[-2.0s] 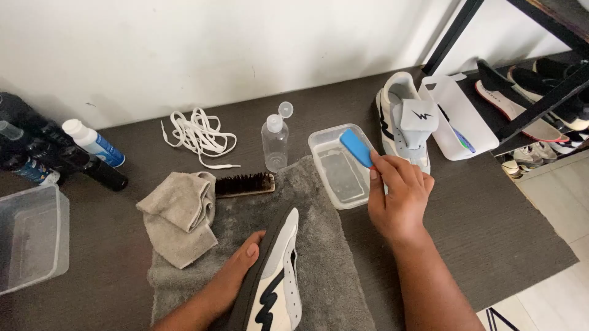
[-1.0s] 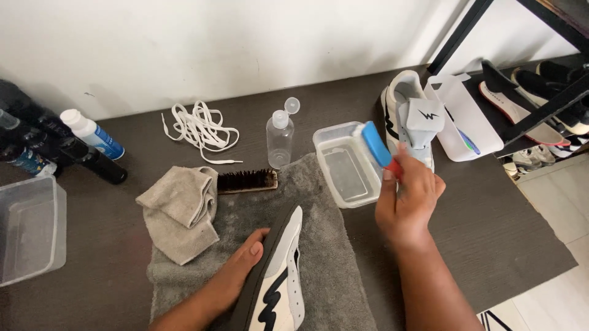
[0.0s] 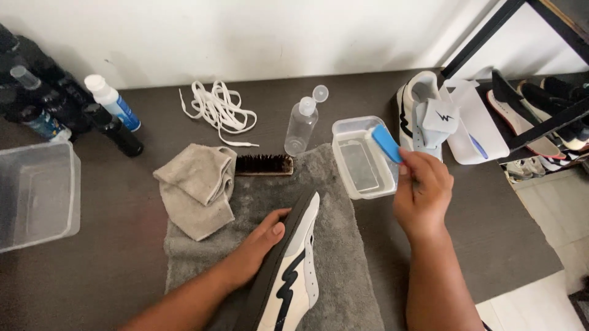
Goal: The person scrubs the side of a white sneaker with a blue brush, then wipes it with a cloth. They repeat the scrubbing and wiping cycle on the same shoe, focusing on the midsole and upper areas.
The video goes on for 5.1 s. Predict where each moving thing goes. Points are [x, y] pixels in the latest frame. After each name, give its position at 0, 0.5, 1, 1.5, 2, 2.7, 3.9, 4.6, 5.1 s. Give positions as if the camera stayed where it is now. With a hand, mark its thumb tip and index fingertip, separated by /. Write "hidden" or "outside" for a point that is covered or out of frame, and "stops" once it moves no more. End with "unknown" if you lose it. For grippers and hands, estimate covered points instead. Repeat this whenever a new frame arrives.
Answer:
blue brush with red handle: [391, 150] [340, 197] [314, 210] [304, 224] [312, 199] [300, 247] [293, 260] [304, 230] [299, 256]
white sneaker with black zigzag: [287, 269] [287, 271] [291, 264] [293, 271] [292, 268] [291, 287] [287, 296] [290, 280] [287, 293]
left hand: [282, 223]/[298, 215] [282, 229]/[297, 215] [281, 230]/[297, 215] [283, 230]/[296, 216] [285, 229]/[298, 216] [284, 235]/[294, 214] stops
right hand: [406, 165]/[403, 151] [329, 168]/[356, 186] [306, 182]/[322, 188] [299, 185]/[319, 197] [312, 166]/[330, 176] [283, 207]/[305, 213] [284, 216]/[302, 229] [314, 183]/[325, 203] [282, 216]/[306, 222]

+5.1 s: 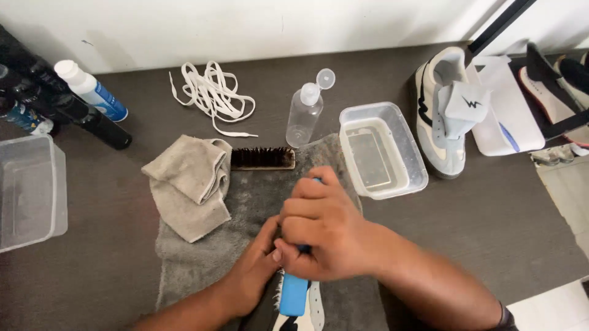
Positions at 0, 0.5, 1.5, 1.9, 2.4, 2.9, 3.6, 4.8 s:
blue brush with red handle: [295, 285] [316, 219] [310, 251] [322, 220] [291, 289] [302, 249] [289, 295] [307, 277]
white sneaker with black zigzag: [284, 313] [293, 287] [293, 296] [295, 287] [286, 316] [286, 300] [281, 320] [293, 305]
right hand: [276, 237]/[305, 241] [322, 171]/[344, 188] [299, 202]/[323, 211] [321, 169]/[348, 189] [284, 237]/[307, 249] [325, 194]/[329, 217] [283, 241]/[305, 257] [290, 230]/[315, 236]

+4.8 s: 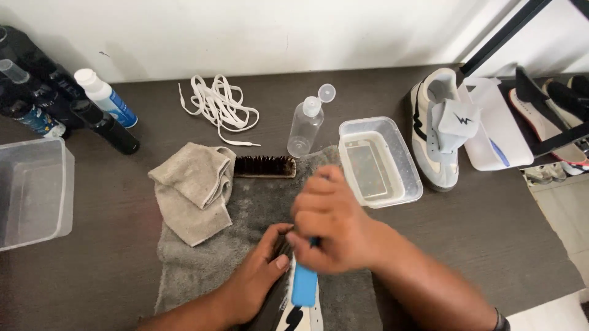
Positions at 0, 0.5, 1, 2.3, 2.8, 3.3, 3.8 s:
blue brush with red handle: [306, 277] [321, 220] [314, 250] [307, 238] [293, 304] [301, 290] [325, 221]
white sneaker with black zigzag: [291, 309] [290, 293] [289, 301] [285, 296] [275, 317] [287, 313] [296, 287]
right hand: [291, 231]/[314, 238] [316, 173]/[343, 188] [310, 197]/[328, 219] [309, 191]/[330, 203] [288, 259]/[301, 272] [296, 236]/[304, 256] [324, 180]/[345, 192]

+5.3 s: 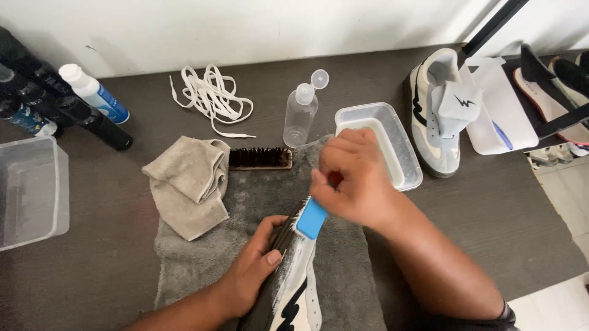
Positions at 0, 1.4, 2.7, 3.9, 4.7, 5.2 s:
blue brush with red handle: [314, 213] [283, 304] [320, 215] [302, 259] [280, 303] [310, 221]
white sneaker with black zigzag: [288, 280] [270, 316] [293, 280] [283, 291] [271, 318] [285, 285]
right hand: [317, 173]/[337, 180] [275, 254]/[287, 270] [321, 174]/[342, 185] [306, 206]/[316, 228] [277, 249]/[286, 266] [309, 178]/[333, 188]

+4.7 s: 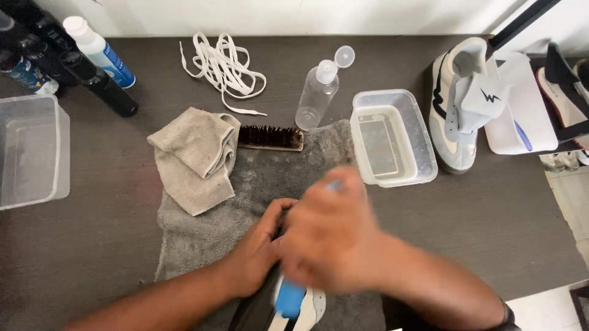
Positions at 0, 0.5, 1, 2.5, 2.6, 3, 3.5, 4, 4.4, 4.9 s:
blue brush with red handle: [292, 291] [326, 209] [300, 286] [295, 297] [319, 231] [319, 227] [305, 259] [292, 293] [324, 239] [329, 247]
white sneaker with black zigzag: [276, 303] [293, 272] [280, 296] [276, 295] [290, 273] [289, 274] [285, 282] [275, 296] [297, 275] [306, 282]
right hand: [292, 236]/[299, 254] [328, 164]/[354, 178] [293, 230]/[313, 247] [307, 230]/[322, 251] [331, 200]/[344, 218] [329, 178]/[348, 198] [305, 215]/[319, 228] [314, 223]/[328, 247] [318, 190]/[334, 210] [338, 182]/[353, 200]

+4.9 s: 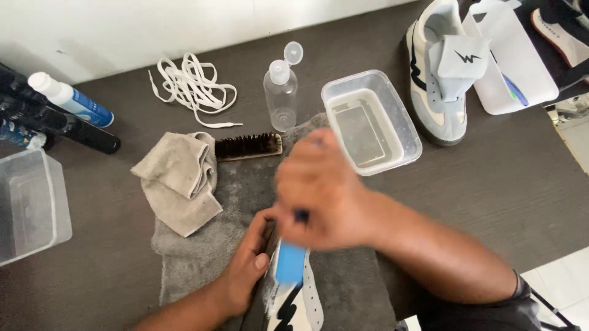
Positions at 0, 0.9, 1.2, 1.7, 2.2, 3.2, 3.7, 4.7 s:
blue brush with red handle: [292, 255] [296, 247] [299, 252] [292, 222] [267, 271] [349, 204] [326, 219] [306, 255]
white sneaker with black zigzag: [286, 291] [287, 290] [290, 291] [284, 285] [274, 292] [278, 287] stops
left hand: [266, 255]/[289, 219] [266, 264]/[290, 219] [266, 268]/[290, 221] [266, 256]/[287, 217] [266, 248]/[283, 218] [266, 243]/[285, 220] [267, 243]/[286, 221] [265, 245]/[279, 227]
right hand: [294, 186]/[310, 203] [289, 182]/[313, 196] [294, 187]/[317, 199] [292, 176]/[312, 194] [269, 213]/[287, 230] [381, 203]/[364, 183] [337, 225]/[335, 217] [159, 181]/[133, 131]

